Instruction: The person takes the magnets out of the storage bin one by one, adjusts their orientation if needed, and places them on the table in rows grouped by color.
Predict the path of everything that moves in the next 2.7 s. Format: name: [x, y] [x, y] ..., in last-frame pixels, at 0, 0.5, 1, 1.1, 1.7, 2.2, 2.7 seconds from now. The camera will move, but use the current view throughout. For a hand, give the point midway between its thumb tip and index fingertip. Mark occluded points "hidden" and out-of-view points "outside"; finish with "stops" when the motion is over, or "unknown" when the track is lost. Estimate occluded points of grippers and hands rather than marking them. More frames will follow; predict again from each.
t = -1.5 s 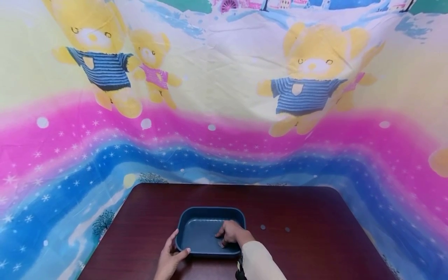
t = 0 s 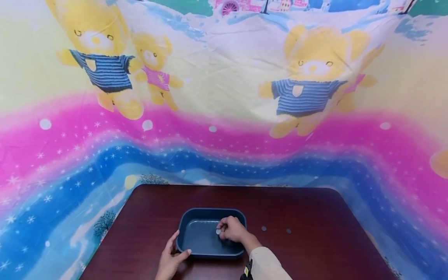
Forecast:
small round gray magnet: [218, 232] [218, 236] [232, 236] [236, 236] [263, 241] [285, 247] [294, 253]
right hand: [221, 235] [220, 239] [235, 240] [238, 240] [266, 244] [288, 251] [297, 258]

